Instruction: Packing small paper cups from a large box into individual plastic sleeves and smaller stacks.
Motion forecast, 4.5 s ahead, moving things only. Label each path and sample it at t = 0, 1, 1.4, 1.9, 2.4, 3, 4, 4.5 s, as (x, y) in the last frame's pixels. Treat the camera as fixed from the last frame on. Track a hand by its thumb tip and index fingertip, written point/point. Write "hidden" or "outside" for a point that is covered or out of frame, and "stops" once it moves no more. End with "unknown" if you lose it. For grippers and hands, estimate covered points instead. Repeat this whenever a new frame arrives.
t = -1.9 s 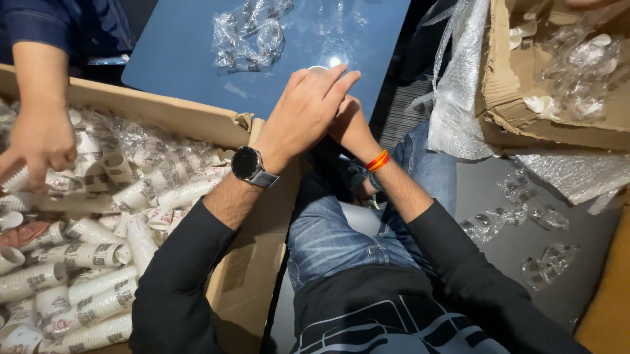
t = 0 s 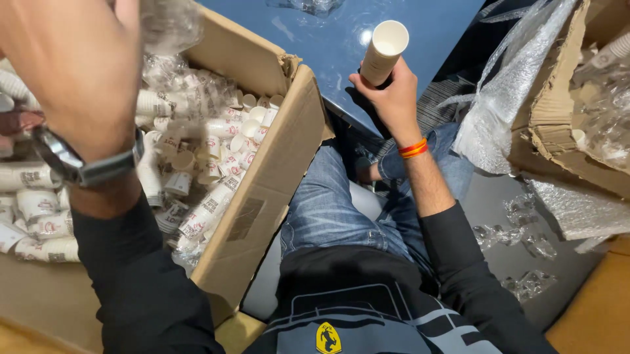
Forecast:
tall stack of white paper cups: (382, 54) (371, 71) (371, 71) (371, 71) (371, 71) (371, 71) (600, 123) (614, 137)
clear plastic sleeve: (169, 25) (420, 211) (418, 206) (398, 192) (392, 196) (411, 171) (430, 139) (429, 146)
left hand: (127, 3)/(110, 3) (421, 189)/(434, 186) (425, 167)/(423, 163) (427, 203)/(430, 141) (416, 221)/(431, 202) (442, 193)/(451, 169) (433, 168)/(429, 122) (431, 176)/(436, 125)
right hand: (352, 77)/(370, 59) (433, 206)/(434, 192) (430, 192)/(433, 176) (432, 179)/(440, 171) (442, 207)/(439, 192) (354, 101)/(416, 39) (500, 140)/(608, 87) (489, 157)/outside

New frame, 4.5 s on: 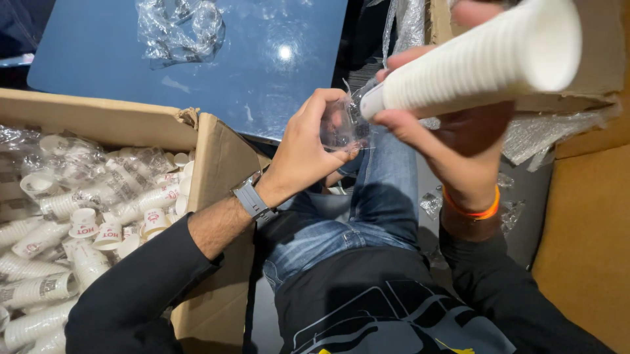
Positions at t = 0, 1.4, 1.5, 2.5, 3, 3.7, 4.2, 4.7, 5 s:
tall stack of white paper cups: (468, 64) (333, 125) (327, 129) (328, 138) (332, 150) (317, 186) (299, 97) (302, 120) (304, 113)
clear plastic sleeve: (346, 123) (327, 153) (323, 153) (329, 137) (336, 137) (313, 185) (288, 89) (296, 112) (299, 108)
left hand: (359, 149)/(344, 102) (361, 144)/(350, 97) (360, 143)/(348, 100) (360, 155)/(353, 78) (357, 176)/(357, 72) (356, 157)/(366, 161) (241, 45)/(275, 50) (250, 57)/(277, 70) (248, 58)/(279, 56)
right hand: (387, 117)/(472, 27) (343, 144)/(329, 121) (345, 147)/(329, 131) (357, 130)/(359, 106) (368, 111)/(369, 104) (337, 137)/(337, 125) (323, 134)/(325, 109) (347, 143)/(351, 109) (333, 153)/(342, 126)

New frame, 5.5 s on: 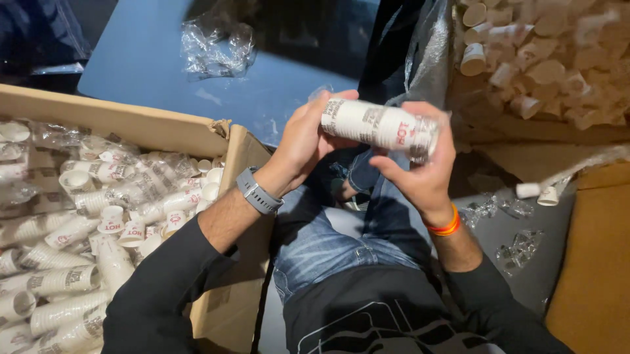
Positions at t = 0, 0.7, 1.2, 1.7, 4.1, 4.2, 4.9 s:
tall stack of white paper cups: (376, 126) (357, 72) outside (309, 10) hidden hidden hidden
clear plastic sleeve: (376, 126) (361, 70) outside (309, 10) hidden hidden hidden
left hand: (323, 92)/(354, 95) (321, 80)/(303, 71) (370, 159)/(361, 122) (366, 165)/(360, 137) (360, 164)/(356, 139) (359, 162)/(356, 138) (255, 179)/(254, 164)
right hand: (397, 148)/(408, 111) (319, 97)/(336, 57) (306, 12)/(342, 3) (305, 16)/(316, 15) unknown

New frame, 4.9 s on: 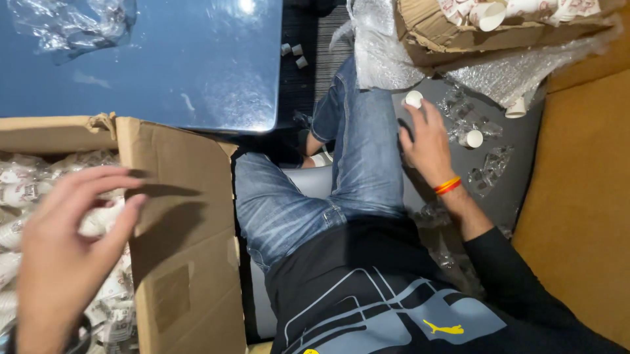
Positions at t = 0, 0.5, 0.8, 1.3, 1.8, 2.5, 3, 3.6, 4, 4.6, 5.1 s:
small white paper cup: (413, 99) (430, 111) (450, 140) (469, 133) (487, 133) (483, 144) (483, 144) (479, 146) (475, 181) (473, 159) (288, 80)
small white paper cup: hidden (424, 157) (424, 157) (464, 133) (485, 134) (482, 144) (482, 144) (479, 146) (474, 181) (472, 158) (286, 80)
small white paper cup: (474, 139) (474, 139) (474, 139) (474, 139) (474, 139) (474, 139) (474, 139) (479, 145) (473, 181) (471, 158) (282, 82)
small white paper cup: (516, 107) (516, 107) (516, 107) (516, 107) (516, 107) (516, 107) (532, 111) (481, 143) (477, 181) (478, 161) (299, 76)
small white paper cup: hidden hidden (467, 190) (467, 190) (467, 190) (467, 190) (467, 190) (467, 190) (467, 190) (467, 155) (266, 91)
left hand: (145, 200)/(139, 181) (257, 251)/(264, 227) (250, 246)/(253, 220) (239, 251)/(245, 227) (231, 248)/(236, 226) (228, 247)/(234, 223) (231, 248)/(236, 223) (230, 241)/(236, 217) (233, 238)/(237, 214) (261, 238)/(260, 209) (303, 92)/(304, 62)
right hand: (399, 131)/(405, 106) (425, 124)/(422, 116) (450, 145)/(446, 134) (467, 142)/(475, 126) (487, 139)/(493, 124) (502, 145)/(503, 127) (542, 108)/(538, 104) (485, 140)/(487, 134) (480, 171)/(479, 168) (476, 162)/(472, 152) (301, 75)/(297, 58)

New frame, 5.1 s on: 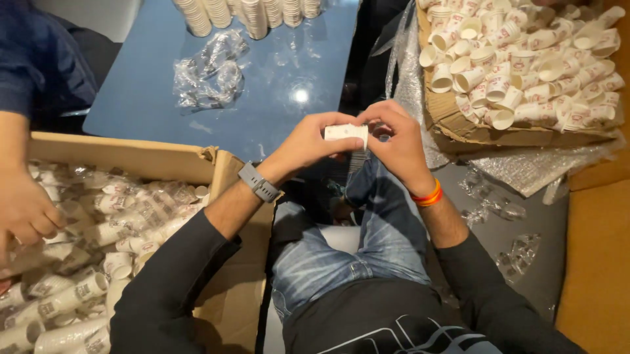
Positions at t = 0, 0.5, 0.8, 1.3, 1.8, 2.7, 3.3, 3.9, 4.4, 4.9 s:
small white paper cup: (346, 136) (305, 104) (303, 103) (299, 110) hidden hidden hidden hidden hidden hidden
small white paper cup: (345, 136) (305, 104) (301, 102) (299, 110) hidden hidden hidden hidden hidden hidden
small white paper cup: (344, 136) (299, 104) (295, 100) (299, 107) hidden hidden hidden hidden hidden hidden
small white paper cup: (352, 137) (310, 104) (314, 106) (305, 110) hidden hidden hidden hidden hidden hidden
small white paper cup: (338, 135) (297, 103) (292, 99) (294, 107) (287, 100) (272, 73) (287, 76) (270, 71) (288, 81) (291, 83)
left hand: (358, 142)/(360, 126) (315, 112)/(304, 98) (309, 109)/(297, 93) (308, 111)/(298, 100) (298, 109)/(283, 94) (294, 71)/(280, 55) (308, 76)/(295, 56) (293, 64)/(279, 54) (311, 82)/(300, 64) (309, 85)/(304, 67)
right hand: (358, 133)/(357, 122) (307, 121)/(305, 87) (309, 118)/(313, 91) (310, 124)/(315, 87) (330, 111)/(328, 80) (336, 74)/(336, 68) (325, 111)/(321, 85) (328, 110)/(322, 101) (333, 87)/(332, 80) (318, 108)/(316, 84)

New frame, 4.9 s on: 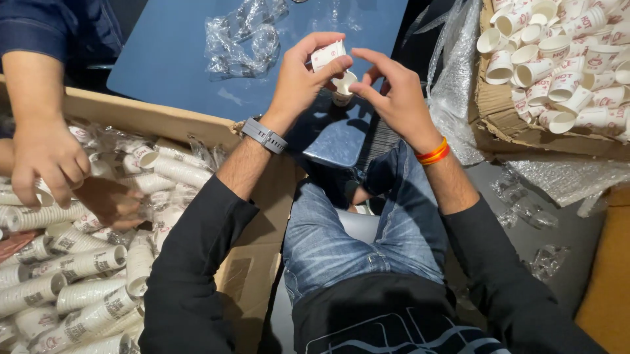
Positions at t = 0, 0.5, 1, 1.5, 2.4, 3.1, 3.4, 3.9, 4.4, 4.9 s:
small white paper cup: (327, 56) (317, 53) (352, 68) (342, 82) (342, 82) (342, 82) (342, 82) (342, 82) (342, 82) hidden
white paper cup with red print: hidden hidden hidden hidden hidden hidden hidden (361, 122) (363, 49) (349, 72)
small bunch of white paper cups: hidden hidden hidden hidden hidden hidden (111, 160) (326, 140) (315, 120) (316, 119)
left hand: (347, 59)/(343, 37) (333, 47)/(322, 37) (357, 79)/(340, 71) (268, 91)/(261, 79) (193, 221)/(199, 204) (177, 212)/(176, 203) (125, 182)/(101, 177) (334, 128)/(337, 117) (317, 92)/(321, 91) (317, 88)/(322, 86)
right hand: (353, 86)/(354, 58) (360, 85)/(358, 74) (372, 110)/(378, 96) (353, 192)/(352, 180) (379, 215)/(379, 210) (379, 214)/(379, 208) (383, 194)/(383, 186) (359, 127)/(351, 107) (365, 62)/(367, 54) (350, 90)/(360, 54)

